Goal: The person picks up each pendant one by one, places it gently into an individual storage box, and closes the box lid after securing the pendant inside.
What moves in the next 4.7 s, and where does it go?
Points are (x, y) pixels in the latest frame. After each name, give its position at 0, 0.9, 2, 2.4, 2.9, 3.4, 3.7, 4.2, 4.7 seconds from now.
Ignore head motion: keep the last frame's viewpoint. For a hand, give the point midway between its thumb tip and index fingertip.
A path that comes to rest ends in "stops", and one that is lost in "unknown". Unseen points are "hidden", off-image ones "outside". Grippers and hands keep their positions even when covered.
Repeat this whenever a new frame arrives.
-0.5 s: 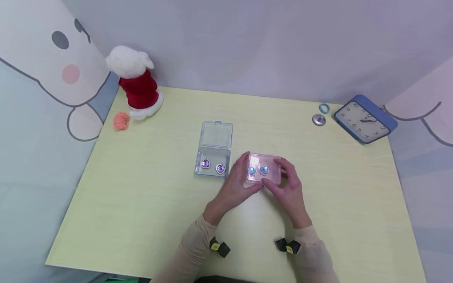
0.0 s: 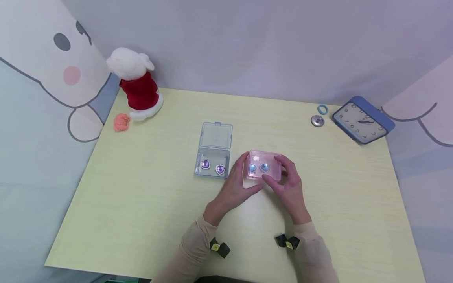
left hand: (257, 170) (230, 172) (204, 164) stops
right hand: (271, 168) (252, 152) (231, 131) (230, 131) (220, 147) (210, 164) stops

